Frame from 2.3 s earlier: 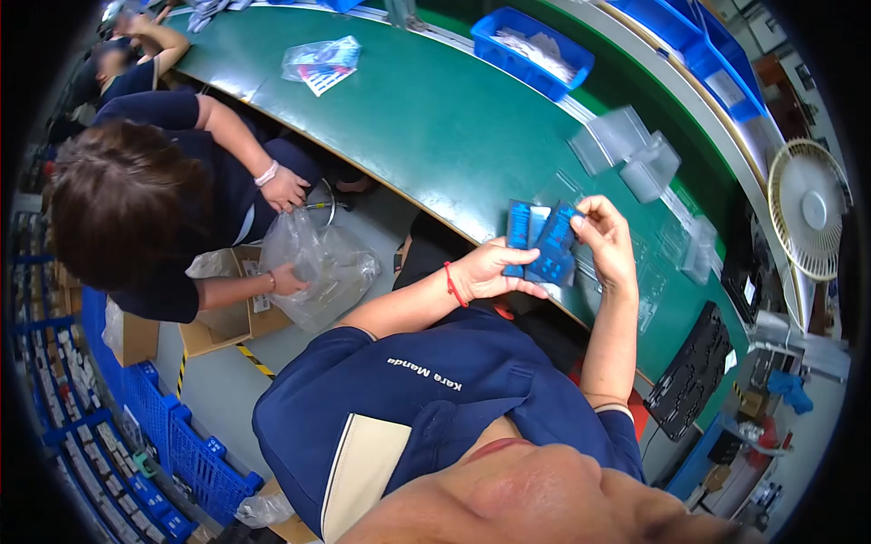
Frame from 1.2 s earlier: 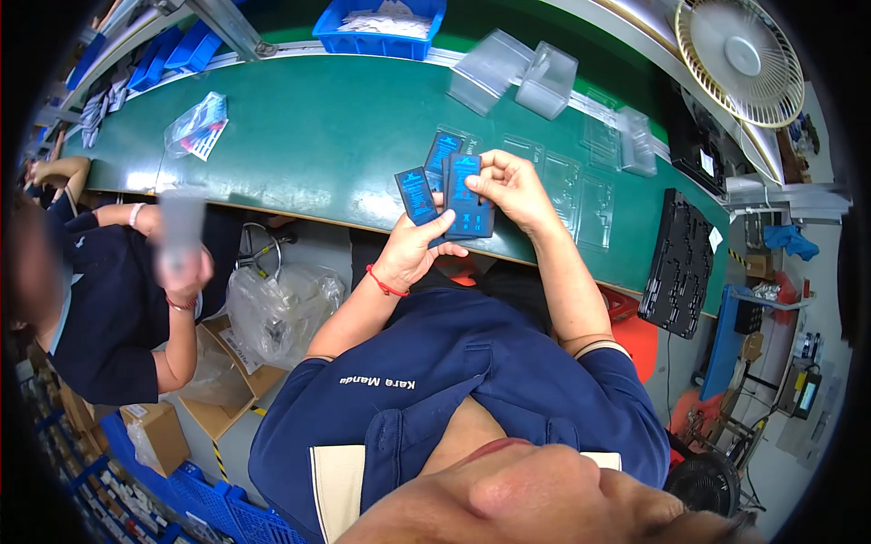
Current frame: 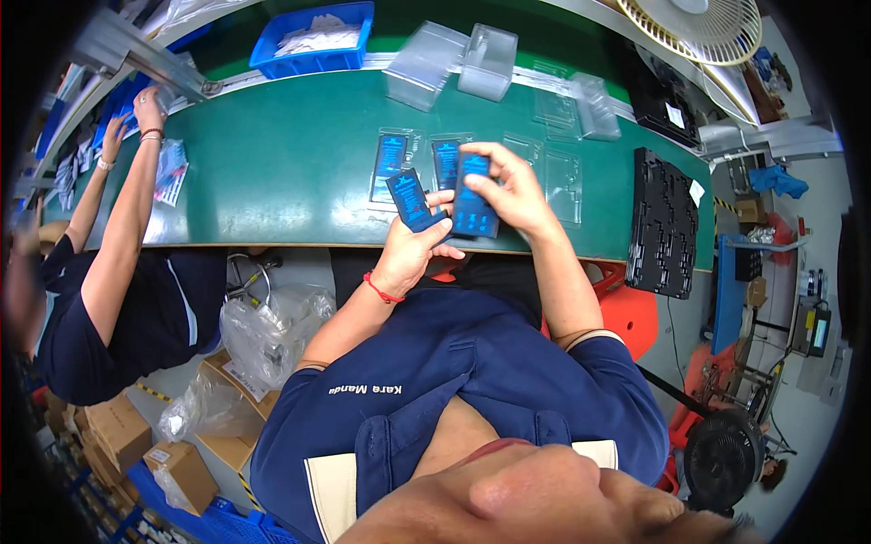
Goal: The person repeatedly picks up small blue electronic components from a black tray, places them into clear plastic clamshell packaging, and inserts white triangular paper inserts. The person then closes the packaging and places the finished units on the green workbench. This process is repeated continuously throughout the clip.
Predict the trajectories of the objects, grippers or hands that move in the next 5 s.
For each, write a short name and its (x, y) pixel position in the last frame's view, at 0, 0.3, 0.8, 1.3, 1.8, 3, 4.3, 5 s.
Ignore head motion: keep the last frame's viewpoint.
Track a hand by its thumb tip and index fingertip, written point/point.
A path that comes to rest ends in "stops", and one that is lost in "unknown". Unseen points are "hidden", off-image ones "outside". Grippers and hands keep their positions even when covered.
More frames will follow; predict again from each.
blue phone battery: (474, 194) (517, 174) (355, 158) stops
blue phone battery: (411, 201) (419, 200) (527, 188) (515, 178) (436, 159) stops
clear plastic blister tray: (562, 188) (562, 188) (540, 185) (519, 182) (443, 161) stops
white triangular insert: hidden hidden hidden hidden hidden (307, 98) (287, 156) (287, 156)
white triangular insert: hidden hidden hidden hidden hidden (307, 98) (337, 164) (337, 158)
white triangular insert: hidden hidden hidden hidden hidden (299, 98) (315, 172) (385, 160)
white triangular insert: hidden hidden hidden hidden hidden (299, 98) (316, 171) (424, 149)
left hand: (450, 220)/(450, 192) (448, 218)/(432, 176) (488, 223)/(462, 161) (457, 204)/(443, 157) (317, 100)/(316, 81) (303, 93)/(308, 87) (326, 170)/(330, 161) (378, 161)/(378, 168)
right hand: (469, 176)/(466, 144) (509, 159)/(521, 137) (531, 176)/(543, 149) (515, 176)/(525, 151) (432, 158)/(448, 130) (351, 140)/(364, 109) (347, 169)/(348, 162) (435, 145)/(434, 143)

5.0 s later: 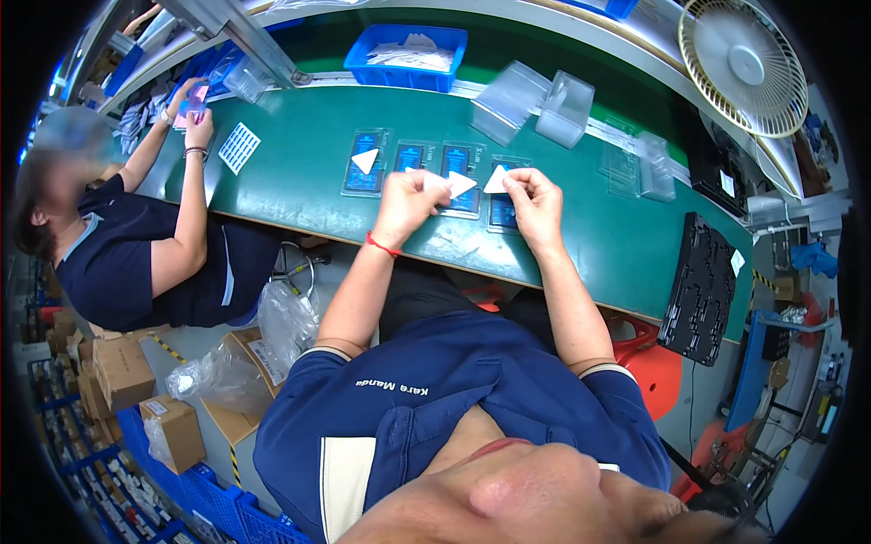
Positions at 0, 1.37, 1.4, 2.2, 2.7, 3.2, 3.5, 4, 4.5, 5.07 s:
blue phone battery: (363, 162) (250, 174) (255, 165) stops
blue phone battery: (408, 163) (268, 159) (274, 151) (284, 151) stops
blue phone battery: (459, 180) (299, 148) (302, 142) (319, 142) stops
blue phone battery: (504, 200) (330, 150) (331, 145) (356, 145) stops
clear plastic blister tray: (366, 163) (250, 176) (255, 167) stops
clear plastic blister tray: (414, 162) (271, 159) (276, 152) (286, 152) stops
clear plastic blister tray: (463, 181) (301, 149) (304, 143) (322, 144) stops
clear plastic blister tray: (508, 196) (333, 151) (334, 147) (357, 147) stops
white triangular insert: (365, 160) (246, 169) (249, 164) (242, 163) stops
white triangular insert: (412, 173) (274, 158) stops
white triangular insert: (460, 184) hidden hidden (306, 147) stops
white triangular insert: (497, 181) (325, 154) (326, 150) (335, 149) stops
black plastic tray with label: (700, 287) (711, 290) (710, 292) (737, 366) (651, 396) (668, 389) stops
clear plastic blister tray: hidden hidden hidden hidden hidden hidden hidden (593, 193) (589, 205) (611, 214)
clear plastic blister tray: hidden hidden hidden hidden hidden hidden hidden (578, 191) (536, 206) (527, 185)
clear plastic blister tray: hidden hidden hidden hidden hidden hidden hidden (575, 191) (532, 205) (478, 200)
clear plastic blister tray: hidden hidden hidden hidden hidden hidden hidden (578, 191) (533, 205) (477, 200)
left hand: (451, 184)/(449, 191) (331, 156)/(314, 128) (326, 154)/(309, 127) (525, 187)/(538, 169) (516, 160)/(524, 124) (527, 153)/(529, 120) (520, 148)/(520, 125) (562, 186)/(565, 183) (515, 192)/(517, 197) (458, 187)/(459, 189)
right hand: (505, 179)/(504, 177) (658, 251)/(680, 245) (673, 265)/(694, 263) (722, 349)/(733, 348) (682, 373)/(682, 380) (639, 173)/(662, 168) (638, 172)/(661, 163) (566, 216)/(589, 182) (559, 226)/(596, 202) (508, 197)/(532, 172)

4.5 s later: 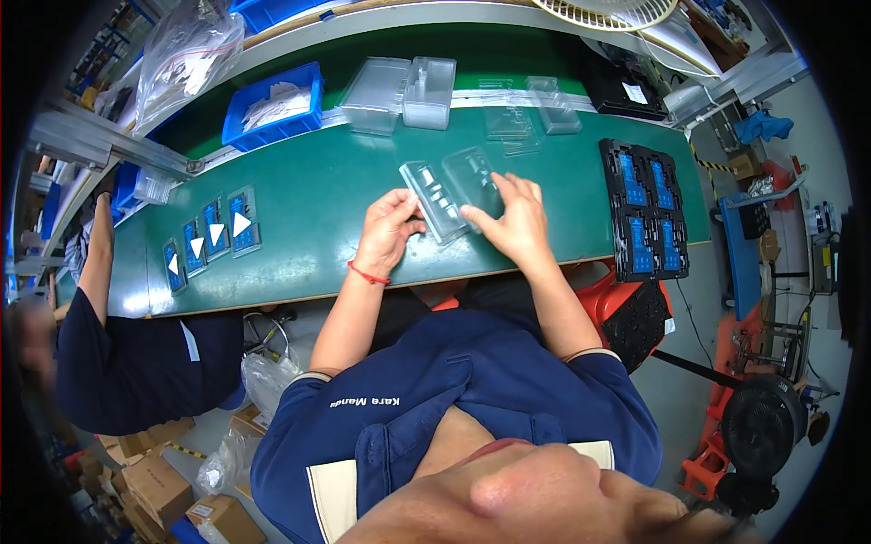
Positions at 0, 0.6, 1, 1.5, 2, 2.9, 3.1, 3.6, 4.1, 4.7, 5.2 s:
blue phone battery: (670, 245) (670, 245) (670, 245) (670, 245) (670, 245) (667, 261) (649, 246) hidden hidden hidden (565, 211)
blue phone battery: (638, 245) (638, 245) (638, 245) (638, 245) (638, 245) (638, 245) (638, 245) (644, 262) hidden hidden (565, 212)
blue phone battery: (661, 185) (661, 185) (661, 185) (661, 185) (661, 185) (661, 185) (661, 185) (661, 185) (661, 179) (622, 192) (565, 211)
blue phone battery: (630, 180) (630, 180) (630, 180) (630, 180) (630, 180) (630, 180) (630, 180) (630, 180) (630, 180) (633, 175) (565, 212)
clear plastic blister tray: (474, 182) (493, 185) (493, 185) (563, 198) (556, 196) stops
clear plastic blister tray: (433, 201) (414, 187) (492, 197) stops
clear plastic blister tray: (433, 201) (381, 217) (405, 201) (433, 184) stops
clear plastic blister tray: (433, 201) (381, 217) (366, 208) stops
left hand: (412, 195)/(416, 199) (358, 212)/(361, 214) (433, 222)/(418, 183) (470, 249)/(471, 214) (467, 231)/(465, 203) (524, 245)/(525, 234) (591, 278)/(604, 270) (608, 273)/(611, 266) (607, 267)/(612, 255) (613, 267)/(617, 254) (588, 243)/(583, 198)
right hand: (467, 210)/(497, 171) (405, 203)/(423, 169) (498, 126)/(519, 108) (555, 213)/(577, 199) (659, 220)/(674, 238) (654, 222)/(667, 239) (629, 209)/(641, 220) (623, 218)/(642, 228) (643, 166)/(659, 167) (607, 160)/(627, 158) (529, 172)/(560, 178)

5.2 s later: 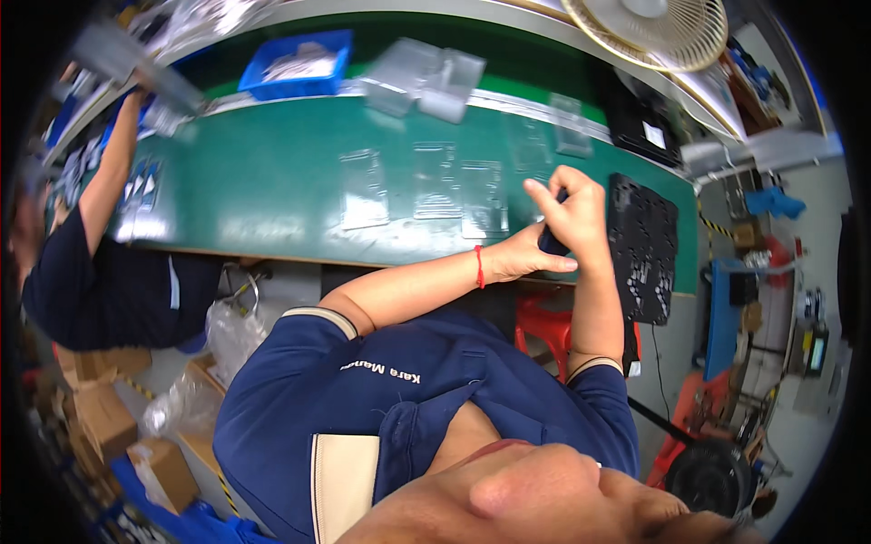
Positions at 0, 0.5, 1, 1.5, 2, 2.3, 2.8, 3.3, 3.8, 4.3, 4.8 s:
blue phone battery: (555, 228) (388, 209) (353, 190) (268, 175) stops
blue phone battery: (555, 228) (355, 206) (323, 219) (430, 179) (298, 160) stops
blue phone battery: (555, 228) (351, 208) (308, 221) (358, 212) (470, 195) (481, 201) (346, 181) stops
blue phone battery: (555, 228) (348, 209) (297, 226) (343, 212) (404, 201) (405, 197) (561, 205) (451, 190) (412, 186) stops
clear plastic blister tray: (550, 213) (550, 213) (550, 213) (550, 213) (550, 213) (550, 213) (550, 213) (457, 192) (419, 188) (418, 188) (423, 183)
left hand: (572, 265)/(577, 221) (406, 229)/(407, 198) (350, 236)/(340, 200) (378, 223)/(381, 191) (436, 222)/(435, 195) (434, 217)/(433, 194) (483, 225)/(476, 175) (413, 209)/(399, 162) (294, 67)/(307, 51) (293, 60)/(290, 57) (290, 121)/(293, 115)
right hand: (528, 183)/(558, 196) (395, 190)/(400, 182) (364, 177)/(372, 149) (441, 159)/(446, 143) (478, 178)/(483, 152) (487, 190)/(500, 167) (563, 197)/(571, 188) (453, 194)/(477, 167) (424, 182)/(443, 158) (422, 184)/(440, 159) (340, 139)/(352, 118)

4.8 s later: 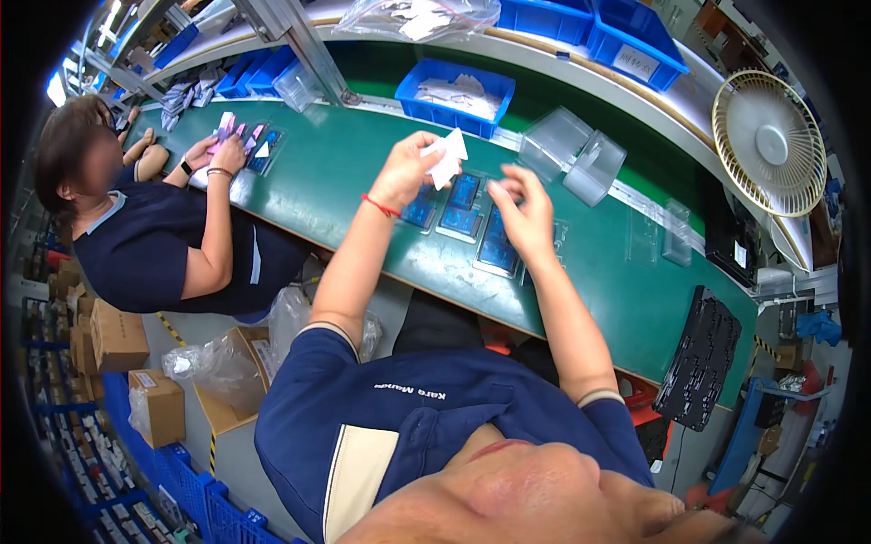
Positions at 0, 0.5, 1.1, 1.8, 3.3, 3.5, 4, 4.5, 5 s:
black plastic tray: (698, 358) (698, 358) (698, 358) (698, 358) (698, 358) (702, 363) (731, 418) (631, 452) (648, 455)
blue phone battery: (418, 208) (418, 208) (418, 208) (418, 208) (293, 166) stops
blue phone battery: (461, 204) (461, 204) (461, 204) (461, 204) (322, 151) (323, 153) (327, 159) stops
blue phone battery: (497, 243) (497, 243) (497, 243) (497, 243) (340, 167) (356, 164) (353, 172) stops
blue phone battery: (542, 253) (545, 253) (545, 253) hidden (365, 180) (376, 182) (385, 185) stops
clear plastic blister tray: (551, 249) (551, 249) (551, 249) hidden (368, 182) (379, 184) (387, 187) stops
clear plastic blister tray: (499, 245) (499, 245) (499, 245) (499, 245) (342, 169) (357, 165) (355, 174) stops
clear plastic blister tray: (465, 205) (465, 205) (465, 205) (465, 205) (323, 152) (325, 154) (329, 162) stops
clear plastic blister tray: (421, 209) (421, 209) (421, 209) (421, 209) (295, 168) (305, 169) stops
white triangular insert: (445, 156) (417, 201) (420, 201) (420, 201) hidden (310, 173) stops
white triangular insert: (445, 156) (390, 220) (454, 209) (332, 168) stops
white triangular insert: (445, 156) (389, 220) (421, 218) (504, 238) (342, 168) (345, 169) (357, 173) stops
white triangular insert: (445, 156) (389, 220) (421, 218) (479, 224) (364, 178) (375, 179) (384, 184) stops
left hand: (443, 149)/(445, 144) (392, 206)/(390, 197) (428, 215)/(422, 201) (470, 228)/(467, 210) (329, 157)/(312, 133) (367, 155)/(350, 130) (539, 240)/(552, 221) (532, 236)/(539, 224) (568, 250)/(563, 246)
right hand: (490, 187)/(505, 170) (413, 199)/(422, 186) (456, 204)/(462, 188) (514, 231)/(518, 225) (507, 227)/(523, 203) (670, 327)/(688, 329) (706, 411)/(718, 411) (625, 424)/(628, 429) (721, 404)/(724, 409)

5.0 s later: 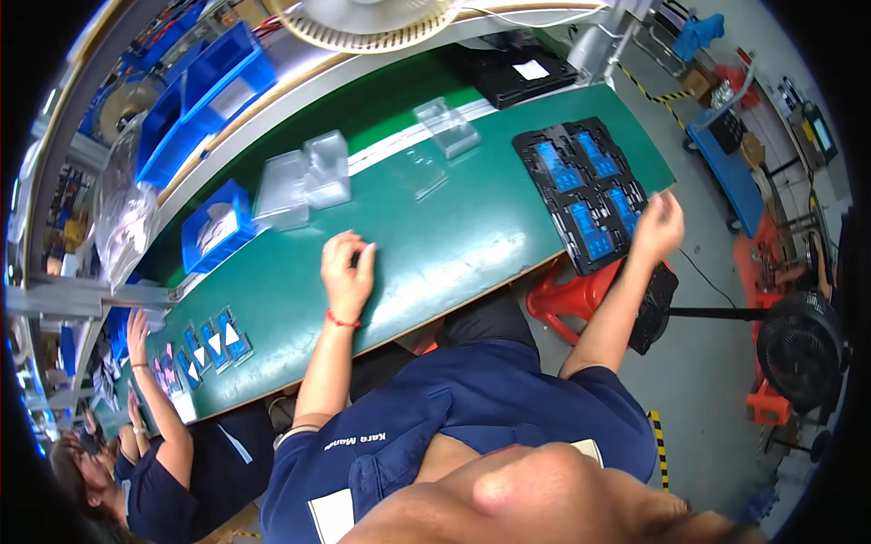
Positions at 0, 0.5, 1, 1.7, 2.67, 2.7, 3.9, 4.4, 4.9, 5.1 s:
stack of clear blister trays: (446, 128) (440, 117) (457, 117) (462, 130) (452, 132) (447, 136) (465, 145) stops
clear plastic blister tray: hidden hidden hidden (379, 243) (333, 284) stops
clear plastic blister tray: hidden hidden hidden hidden hidden hidden (426, 219) (429, 227) (411, 252) (411, 252)
clear plastic blister tray: hidden hidden hidden hidden hidden hidden (472, 195) (475, 203) (501, 210) (468, 217)
left hand: (370, 246)/(362, 249) (384, 237)/(377, 242) (383, 238)/(379, 244) (379, 242)/(383, 239) (373, 231)/(373, 222) (390, 220)/(391, 211) (458, 199)/(462, 201) (455, 209)/(458, 214) (438, 264)/(411, 237) (431, 291)/(410, 259)
right hand: (655, 194)/(665, 193) (440, 132)/(461, 98) (451, 125)/(479, 98) (390, 255)/(393, 211) (457, 153)/(475, 122) (451, 159)/(467, 128) (462, 225)/(483, 188) (468, 227)/(483, 196) (478, 232)/(507, 200) (454, 245)/(479, 205)

